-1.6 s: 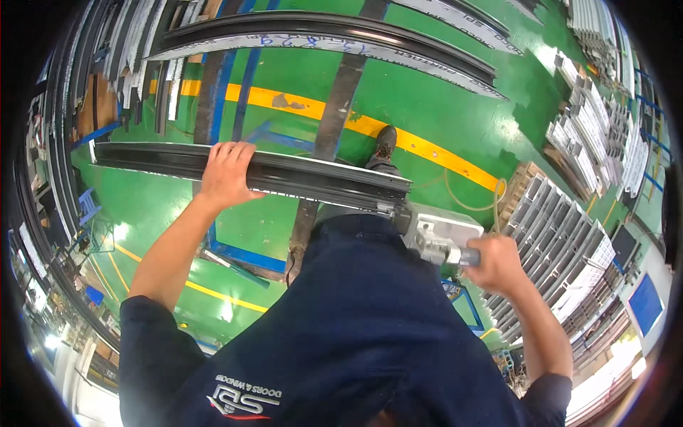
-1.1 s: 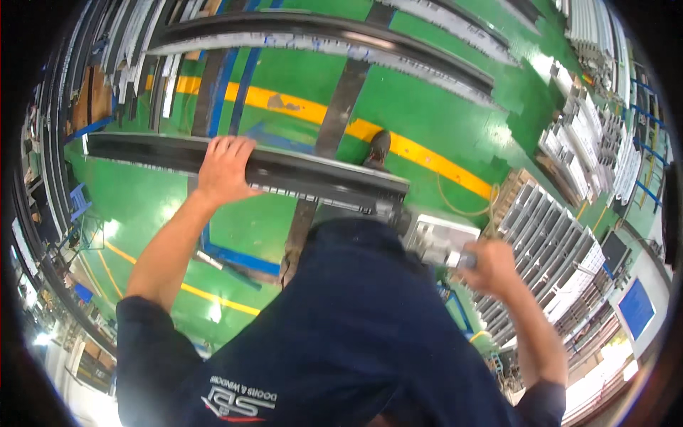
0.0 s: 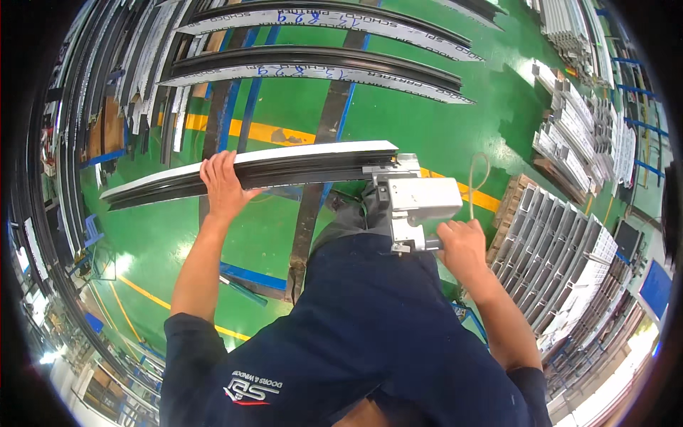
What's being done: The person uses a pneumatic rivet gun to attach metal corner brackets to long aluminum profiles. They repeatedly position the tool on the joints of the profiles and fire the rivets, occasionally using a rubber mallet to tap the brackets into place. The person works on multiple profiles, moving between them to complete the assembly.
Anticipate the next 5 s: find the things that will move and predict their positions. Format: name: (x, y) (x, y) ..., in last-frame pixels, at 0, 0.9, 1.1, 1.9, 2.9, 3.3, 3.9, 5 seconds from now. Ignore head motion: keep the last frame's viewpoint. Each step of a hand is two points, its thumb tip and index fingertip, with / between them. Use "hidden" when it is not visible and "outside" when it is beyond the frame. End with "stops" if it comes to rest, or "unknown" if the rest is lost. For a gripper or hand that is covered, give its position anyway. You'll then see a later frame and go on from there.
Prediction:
black aluminum profile with white film: (251, 171) (223, 178) (227, 177) (248, 189) (251, 188) (255, 189) (261, 186) (261, 184)
silver pneumatic rivet gun: (416, 205) (419, 198) (419, 202) (393, 228) stops
green-handled mallet: (235, 286) (220, 273) (216, 286) (445, 176) (459, 229) (455, 228) (429, 231) (443, 222)
left hand: (261, 189)/(234, 150) (237, 273)/(230, 280) (225, 278)/(226, 281) (450, 177)/(446, 184) (297, 195)/(283, 171) (295, 196)/(284, 175) (289, 195)/(280, 174) (281, 199)/(270, 184)
right hand: (440, 247)/(443, 239) (430, 253)/(439, 235) (430, 258)/(440, 229) (436, 235)/(435, 208) (467, 218)/(451, 221) (462, 215)/(453, 224) (427, 218)/(422, 231) (452, 211)/(443, 220)

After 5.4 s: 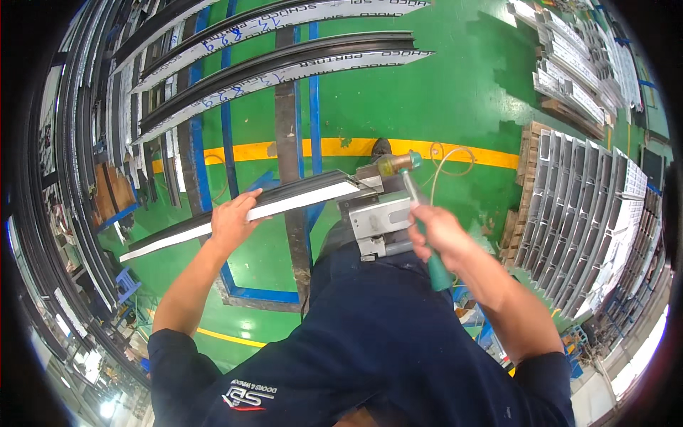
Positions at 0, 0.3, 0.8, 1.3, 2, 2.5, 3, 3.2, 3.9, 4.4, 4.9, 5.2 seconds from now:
black aluminum profile with white film: (243, 209) (243, 208) (242, 210) (239, 213) (211, 224) (211, 222) stops
green-handled mallet: (418, 211) (430, 213) (425, 205) (425, 205) (231, 136) (217, 68) (246, 58) (250, 56) (313, 122) (289, 25) (290, 15) (295, 1)
right hand: (424, 195)/(419, 212) (431, 197)/(424, 212) (426, 193)/(419, 208) (417, 198)/(413, 214) (260, 135)/(258, 122) (241, 66)/(253, 59) (261, 61)/(279, 49) (268, 60)/(278, 46) (335, 124)/(337, 113) (290, 28)/(298, 24) (283, 25)/(292, 17) (291, 7)/(297, 6)

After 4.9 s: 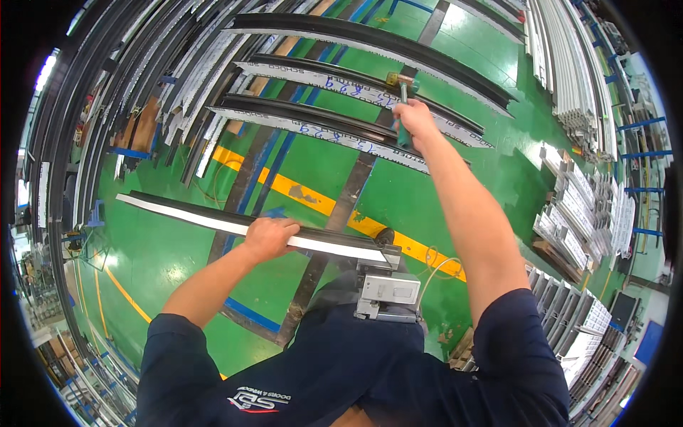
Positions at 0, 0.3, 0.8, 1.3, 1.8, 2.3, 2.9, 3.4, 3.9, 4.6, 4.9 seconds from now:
black aluminum profile with white film: (254, 226) (253, 226) (256, 230) (269, 230) (285, 229) (281, 236) (282, 234) (256, 205) stops
silver pneumatic rivet gun: (388, 291) (388, 291) (388, 291) (384, 288) (380, 296) (384, 312) (394, 308) (404, 246) (404, 232) stops
left hand: (294, 249)/(294, 230) (293, 249)/(294, 232) (289, 247)/(293, 229) (293, 244)/(295, 223) (297, 241)/(294, 223) (278, 244)/(279, 235) (286, 246)/(292, 225) (323, 235)/(311, 192) (328, 234)/(313, 200) stops
right hand: (391, 109)/(396, 105) (397, 94)/(400, 95) (407, 93)/(419, 104) (377, 327)/(386, 310) (378, 335)/(385, 323) (375, 333)/(381, 315) (382, 340)/(388, 324) (410, 266)/(430, 258) (411, 231)/(433, 237) (409, 229)/(435, 240) (412, 245)/(423, 234)

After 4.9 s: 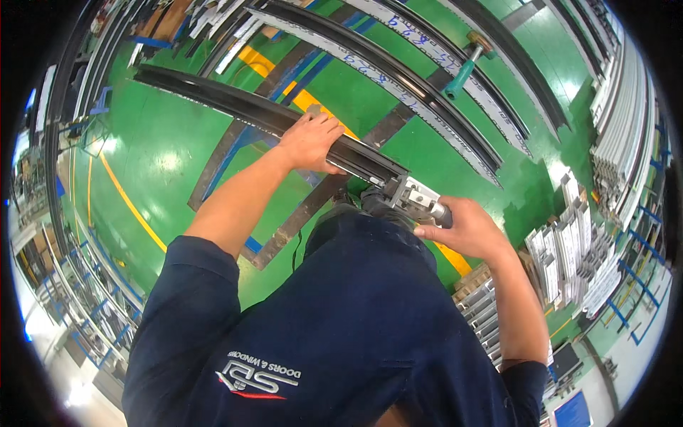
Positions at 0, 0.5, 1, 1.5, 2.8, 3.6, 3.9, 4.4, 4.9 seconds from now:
black aluminum profile with white film: (272, 117) (279, 118) (278, 117) (277, 119) (281, 122) (266, 156) (249, 169) (244, 183) (240, 176)
silver pneumatic rivet gun: (416, 199) (417, 200) (416, 200) (414, 200) (415, 208) (389, 239) (364, 257) (315, 279) (322, 291)
left hand: (339, 172)/(339, 132) (338, 171)/(340, 132) (338, 171)/(339, 133) (339, 172)/(338, 133) (331, 174)/(337, 135) (320, 276)/(317, 258) (317, 306)/(321, 293) (322, 299)/(336, 286) (327, 299)/(342, 301)
right hand: (423, 224)/(436, 214) (425, 226)/(439, 215) (430, 203)/(447, 227) (427, 207)/(441, 225) (431, 239)/(441, 222) (399, 256)/(412, 231) (372, 279)/(377, 266) (322, 308)/(325, 292) (418, 161)/(424, 153)

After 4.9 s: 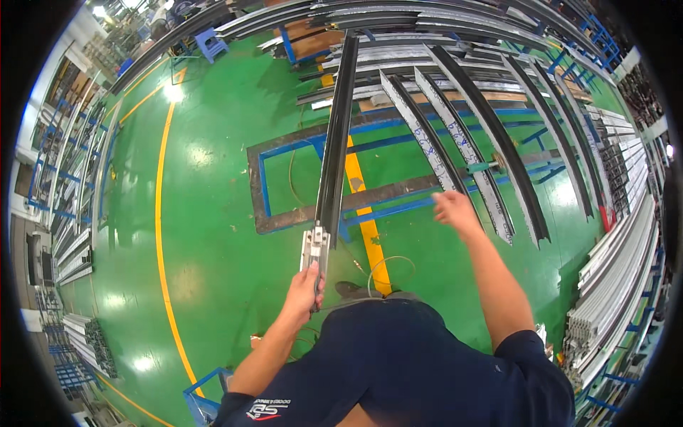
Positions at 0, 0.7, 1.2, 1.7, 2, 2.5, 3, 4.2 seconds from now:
black aluminum profile with white film: (338, 128) (305, 132) (305, 148) (307, 156) (309, 165) (306, 159) (302, 138) (304, 154)
silver pneumatic rivet gun: (315, 254) (330, 266) (327, 258) (328, 260) (329, 261) (329, 266) (322, 238) (328, 252)
green-handled mallet: (482, 167) (481, 167) (467, 141) (349, 221) (351, 181) (345, 218) (343, 192) (342, 195)
left hand: (315, 263)/(322, 278) (327, 279)/(343, 290) (340, 269)/(347, 283) (350, 272)/(347, 287) (351, 272)/(346, 285) (353, 275)/(343, 284) (347, 248)/(338, 257) (350, 260)/(344, 270)
right hand: (433, 196)/(437, 202) (479, 156)/(475, 162) (463, 133)/(459, 144) (352, 217)/(369, 225) (349, 179)/(355, 197) (344, 205)/(361, 217) (342, 183)/(357, 193) (344, 192)/(363, 201)

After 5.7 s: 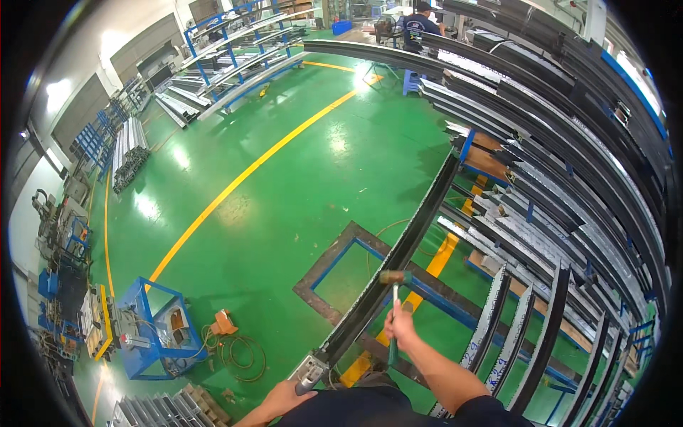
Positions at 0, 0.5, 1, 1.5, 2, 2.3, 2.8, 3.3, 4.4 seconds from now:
black aluminum profile with white film: (408, 243) (408, 245) (397, 259) (391, 269) (389, 270) (387, 273) (392, 265) (397, 259) (390, 271)
silver pneumatic rivet gun: (309, 371) (320, 360) (322, 359) (321, 364) (320, 367) (318, 371) (327, 357) (330, 354) (323, 365)
green-handled mallet: (395, 312) (378, 330) (369, 338) (396, 318) (405, 312) (398, 319) (405, 312) (417, 296) (398, 314)
left hand: (317, 393)/(304, 391) (327, 384)/(318, 370) (331, 381)/(321, 381) (329, 387)/(316, 387) (327, 390)/(315, 390) (325, 392)/(313, 394) (337, 378)/(322, 382) (337, 378)/(326, 378) (330, 388)/(320, 387)
right hand: (386, 312)/(382, 329) (380, 322)/(380, 340) (371, 330)/(383, 348) (396, 307)/(394, 326) (402, 305)/(394, 325) (397, 309)/(395, 331) (402, 302)/(403, 323) (414, 290)/(408, 306) (391, 310)/(392, 329)

